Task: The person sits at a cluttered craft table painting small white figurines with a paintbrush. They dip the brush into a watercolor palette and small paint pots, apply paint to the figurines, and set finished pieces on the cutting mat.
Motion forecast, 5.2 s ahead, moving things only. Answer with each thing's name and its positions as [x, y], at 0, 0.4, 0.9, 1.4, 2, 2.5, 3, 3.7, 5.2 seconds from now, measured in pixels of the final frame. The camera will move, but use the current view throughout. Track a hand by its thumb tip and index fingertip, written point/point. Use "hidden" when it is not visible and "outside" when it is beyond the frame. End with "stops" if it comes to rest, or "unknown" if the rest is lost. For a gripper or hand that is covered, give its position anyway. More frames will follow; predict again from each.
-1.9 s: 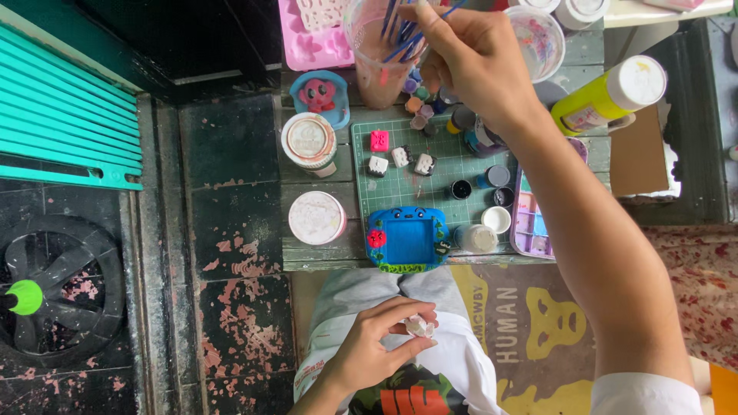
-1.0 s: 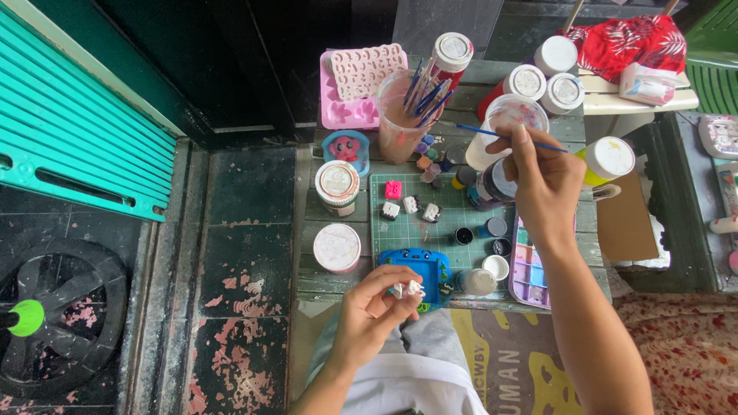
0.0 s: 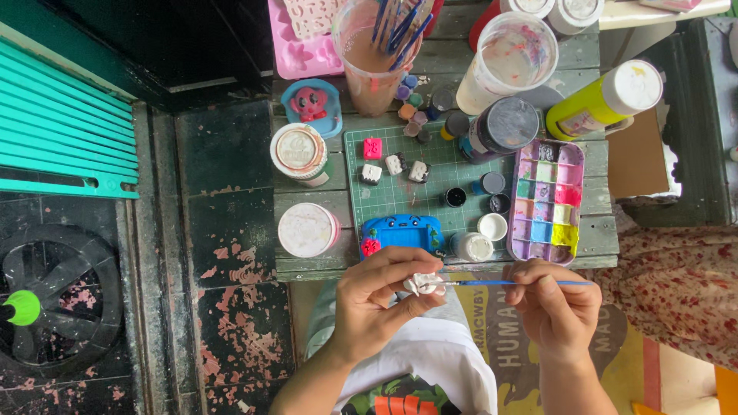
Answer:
thin blue paintbrush: [517, 282] [477, 336] [498, 340] [469, 337] [455, 337] [488, 334] [495, 340] [494, 336] [463, 371]
crumpled white tissue: [424, 284] [404, 330] [393, 306] [415, 314] [398, 315] [425, 306] [449, 310] [443, 313] [436, 361]
left hand: [434, 299]/[433, 266] [418, 330]/[417, 319] [399, 313]/[399, 288] [423, 329]/[416, 285] [406, 321]/[406, 299] [433, 311]/[424, 278] [459, 316]/[445, 279] [453, 324]/[435, 292] [445, 378]/[449, 339]
right hand: [550, 283]/[525, 282] [493, 341]/[485, 331] [509, 338]/[504, 338] [480, 339]/[477, 339] [460, 345]/[465, 338] [487, 337]/[502, 333] [505, 346]/[507, 346] [497, 342]/[505, 338] [473, 371]/[468, 382]

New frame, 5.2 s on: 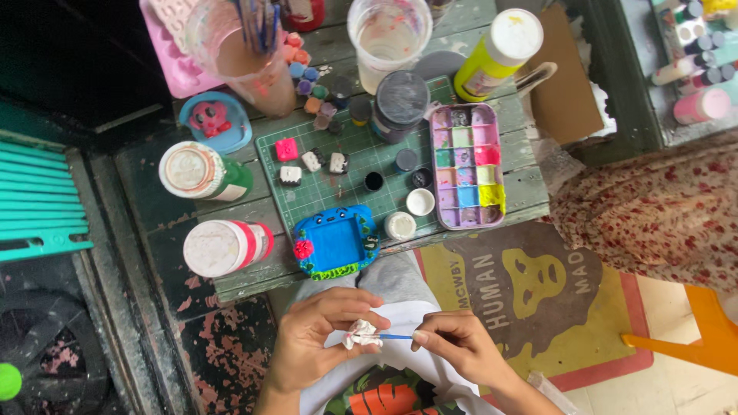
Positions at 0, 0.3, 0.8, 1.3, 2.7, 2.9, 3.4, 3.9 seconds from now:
thin blue paintbrush: [411, 338] [432, 345] [471, 366] [489, 386] [400, 362] [409, 337] [374, 284] [365, 279]
crumpled white tissue: [362, 335] [397, 331] [453, 353] [384, 358] [340, 343] [284, 325] [292, 300] [293, 291]
blue decorated clay frame: [336, 242] [336, 242] [336, 242] [336, 242] [336, 242] [336, 242] [336, 242] [323, 226]
left hand: [376, 350]/[369, 311] [406, 346]/[383, 279] [457, 358]/[436, 300] [385, 356]/[351, 325] [348, 345]/[326, 308] [292, 327]/[273, 301] [325, 298]/[280, 249] [329, 282]/[272, 230]
right hand: [419, 336]/[418, 347] [442, 350]/[437, 354] [476, 373]/[475, 370] [491, 391]/[488, 387] [409, 372]/[408, 366] [410, 345]/[406, 346] [376, 292]/[369, 295] [366, 283]/[360, 287]

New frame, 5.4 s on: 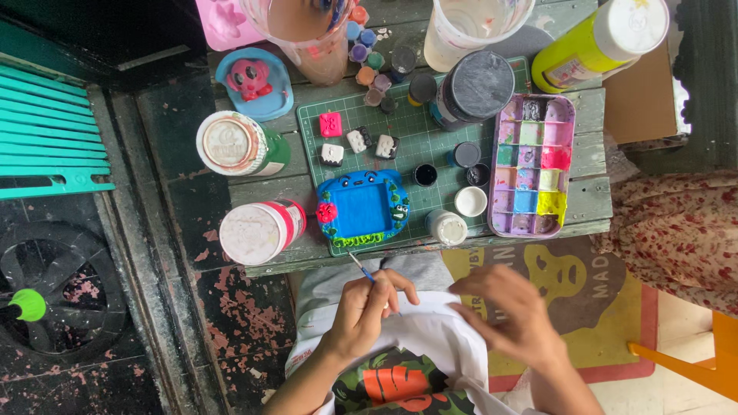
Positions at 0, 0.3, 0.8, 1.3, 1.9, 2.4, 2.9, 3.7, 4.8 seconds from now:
thin blue paintbrush: [369, 276] [387, 275] [391, 286] [408, 269] [405, 246] [431, 299] [501, 294] [565, 308] [515, 292]
crumpled white tissue: hidden hidden hidden [420, 279] [424, 264] hidden hidden [427, 272] hidden
small white paint jar: [447, 227] [447, 227] [447, 227] [447, 227] [447, 227] [447, 227] [447, 227] [447, 227] [462, 240]
left hand: [384, 278]/[390, 310] [429, 301]/[398, 301] [440, 292]/[410, 296] [456, 269]/[428, 264] [456, 241]/[424, 242] [464, 319]/[452, 323] [516, 301]/[536, 313] [459, 264]/[410, 216] [455, 251]/[454, 215]
right hand: [458, 305]/[457, 286] [477, 237]/[479, 186] [473, 232]/[463, 175] [469, 236]/[464, 182] [492, 257]/[506, 205] [527, 268]/[586, 235] [504, 321]/[501, 322] [617, 339]/[591, 316] [507, 296]/[515, 278]

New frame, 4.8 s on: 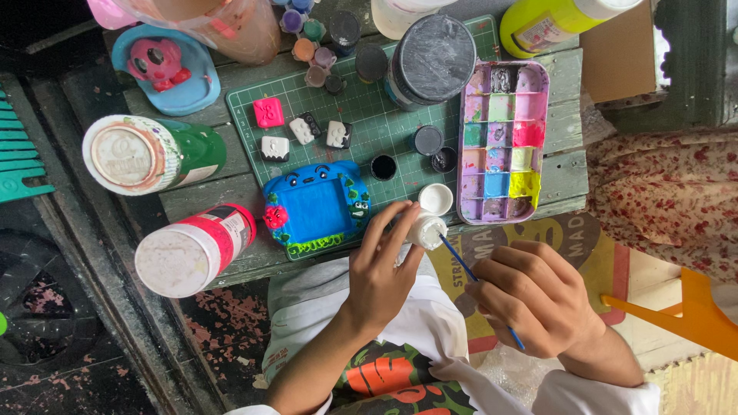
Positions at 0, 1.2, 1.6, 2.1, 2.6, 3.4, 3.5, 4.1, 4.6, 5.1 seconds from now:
thin blue paintbrush: [481, 289] [499, 264] [529, 270] [575, 221] [531, 206] [511, 206] [511, 206] [510, 204] [504, 202] [501, 205]
crumpled white tissue: hidden hidden hidden [387, 253] [378, 276] [393, 308] [394, 310] [406, 309] [414, 306] [438, 316]
small white paint jar: [427, 231] [424, 231] [421, 231] [409, 222] [401, 224] stops
left hand: [421, 241]/[416, 205] [419, 240]/[413, 206] [419, 241]/[409, 207] [417, 236]/[377, 193] [413, 253]/[351, 217] [424, 287]/[388, 254] [427, 290]/[390, 254] [435, 295]/[415, 254] [443, 294]/[431, 254] [471, 305]/[470, 268]
right hand: [474, 292]/[480, 276] [525, 266]/[515, 257] [581, 285]/[554, 271] [636, 237]/[600, 231] [573, 219]/[560, 211] [535, 219]/[532, 208] [534, 221]/[531, 209] [529, 219]/[537, 209] [510, 241]/[535, 217] [488, 248]/[505, 217]

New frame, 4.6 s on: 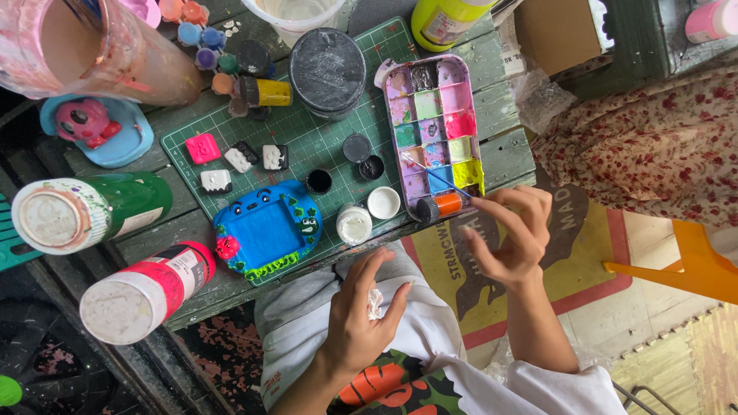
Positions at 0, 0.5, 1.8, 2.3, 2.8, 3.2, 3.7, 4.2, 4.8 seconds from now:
crumpled white tissue: [375, 303] [396, 310] [400, 377] [377, 332] [381, 314] [385, 305] [382, 298] [377, 294] [380, 285]
small orange paint bottle: [446, 204] [451, 215] [442, 392] [410, 313] [412, 295] [413, 287] [415, 290] [418, 287] [418, 275]
black cap of the orange paint bottle: [426, 210] [433, 215] [451, 385] [427, 304] [431, 293] [433, 281] [440, 286] [450, 136] [430, 109]
left hand: [406, 287]/[381, 250] [431, 293]/[418, 257] [444, 378]/[447, 346] [423, 324]/[414, 291] [423, 311]/[416, 277] [422, 304]/[415, 272] [421, 308]/[418, 277] [421, 304]/[421, 271] [420, 286]/[420, 256]
right hand: [462, 223]/[478, 196] [441, 234]/[447, 201] outside/[469, 407] [439, 337]/[429, 297] [452, 336]/[427, 283] [444, 316]/[428, 264] [460, 307]/[444, 297] [444, 154]/[462, 125] [458, 193]/[467, 177]

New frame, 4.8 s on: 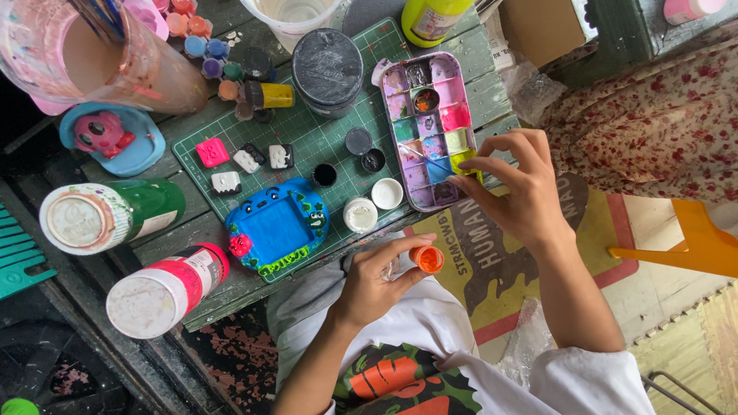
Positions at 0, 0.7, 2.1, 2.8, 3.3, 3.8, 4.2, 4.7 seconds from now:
thin blue paintbrush: [450, 172] [446, 170] [448, 176] [454, 175] [452, 178] [451, 180] [450, 184] [450, 187]
right hand: [458, 178]/[466, 162] [446, 175]/[454, 165] [448, 185]/[446, 172] [454, 185]/[458, 182] [454, 196]/[447, 179] [452, 196]/[448, 175] [450, 197]/[446, 179] [455, 205]/[450, 186]

